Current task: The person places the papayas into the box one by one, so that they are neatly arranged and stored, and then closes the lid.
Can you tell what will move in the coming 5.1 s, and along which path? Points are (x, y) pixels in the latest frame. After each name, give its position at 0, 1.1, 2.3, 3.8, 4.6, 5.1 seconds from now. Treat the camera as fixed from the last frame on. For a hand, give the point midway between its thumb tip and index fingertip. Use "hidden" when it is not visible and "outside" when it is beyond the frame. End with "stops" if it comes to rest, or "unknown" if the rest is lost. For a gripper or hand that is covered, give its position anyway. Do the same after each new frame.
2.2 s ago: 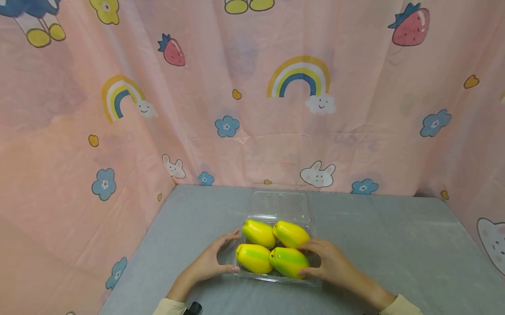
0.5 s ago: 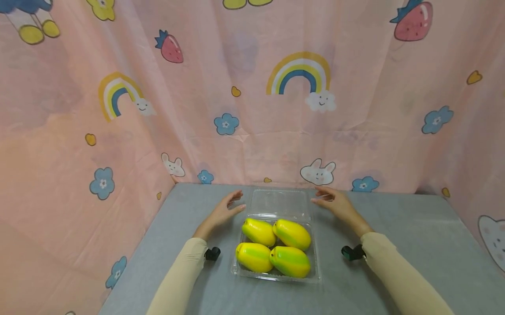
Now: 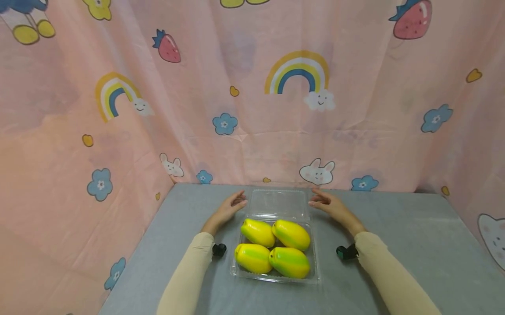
left hand: (253, 195) (253, 197) (253, 197) (247, 188) (240, 204) (238, 215)
right hand: (318, 195) (316, 198) (317, 199) (321, 189) (329, 203) (330, 215)

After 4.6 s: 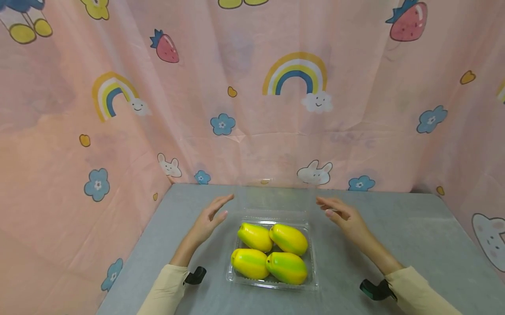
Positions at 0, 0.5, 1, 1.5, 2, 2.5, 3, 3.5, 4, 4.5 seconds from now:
clear plastic clamshell box of papayas: (273, 241) (273, 243) (273, 249) (273, 251) (274, 252) stops
left hand: (238, 204) (236, 215) (236, 222) (238, 228) (241, 235) (241, 245) (241, 251) stops
right hand: (327, 203) (327, 215) (328, 225) (325, 235) (322, 242) (320, 247) (318, 258) stops

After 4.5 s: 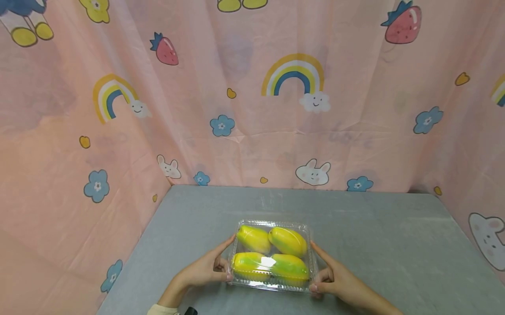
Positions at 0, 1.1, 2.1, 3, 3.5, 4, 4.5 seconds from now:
clear plastic clamshell box of papayas: (272, 255) (273, 254) (273, 249) (274, 214) (276, 205) stops
left hand: (242, 254) (243, 253) (245, 249) (251, 216) (255, 207) stops
right hand: (318, 261) (317, 261) (316, 256) (312, 221) (312, 211) stops

